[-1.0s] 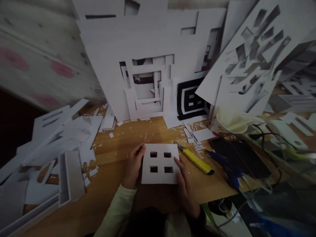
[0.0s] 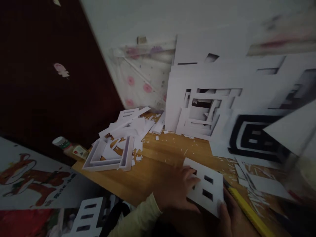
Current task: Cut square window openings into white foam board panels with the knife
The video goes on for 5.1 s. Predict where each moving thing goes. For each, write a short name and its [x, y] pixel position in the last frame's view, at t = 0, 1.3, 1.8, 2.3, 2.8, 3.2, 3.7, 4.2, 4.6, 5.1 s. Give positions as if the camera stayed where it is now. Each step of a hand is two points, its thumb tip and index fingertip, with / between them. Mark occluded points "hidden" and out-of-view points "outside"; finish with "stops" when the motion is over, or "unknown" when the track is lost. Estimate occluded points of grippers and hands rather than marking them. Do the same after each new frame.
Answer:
left hand: [199, 210]/[199, 180] [192, 182]/[194, 172] [190, 167]/[193, 164] [190, 166]/[193, 164] [190, 166]/[194, 161] [190, 165]/[193, 161] [191, 166]/[195, 165] [190, 181]/[191, 175] [191, 180]/[192, 178] [190, 179]/[188, 177]
right hand: [221, 200]/[222, 186] [216, 204]/[222, 191] [214, 202]/[218, 187] [215, 202]/[217, 186] [216, 202]/[217, 186] stops

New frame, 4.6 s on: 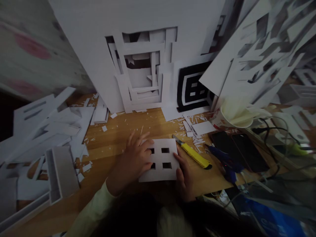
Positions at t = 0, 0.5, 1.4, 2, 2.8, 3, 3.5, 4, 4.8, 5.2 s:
white foam panel with four square windows: [159, 159] [159, 158] [158, 158] [159, 158] [158, 158] [158, 159] [158, 158] [159, 158] [126, 143] [118, 143]
blue hot glue gun: [226, 160] [226, 160] [226, 160] [226, 160] [226, 160] [226, 160] [226, 160] [228, 161] [241, 167] [232, 163]
left hand: [150, 161]/[151, 158] [150, 159]/[147, 160] [151, 159]/[146, 163] [149, 158]/[146, 163] [149, 157]/[148, 160] [149, 159]/[147, 163] [148, 160]/[148, 161] [149, 160]/[150, 160] [121, 148]/[121, 143] [134, 143]/[135, 141]
right hand: [177, 168]/[174, 154] [176, 167]/[174, 154] [176, 167]/[174, 154] [159, 149]/[155, 138] [150, 146]/[149, 142] [153, 143]/[153, 139] [241, 188]/[246, 201] [220, 163]/[222, 163] [230, 166]/[222, 167] [242, 166]/[216, 162]

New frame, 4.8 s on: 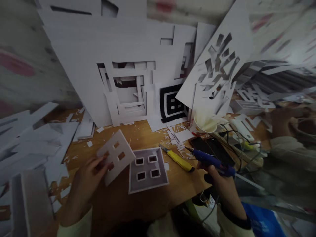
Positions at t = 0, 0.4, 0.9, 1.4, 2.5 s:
white foam panel with four square windows: [115, 156] [105, 157] stops
blue hot glue gun: [212, 163] [208, 161] [242, 173] [248, 172] [239, 171]
left hand: [110, 162]/[109, 157] [123, 153]/[125, 152] [207, 159]/[204, 156] [214, 161]/[210, 164] [201, 157]/[197, 160]
right hand: [205, 163]/[200, 166] [211, 160]/[195, 162] [242, 175]/[212, 177] [244, 176]/[214, 174] [229, 173]/[210, 173]

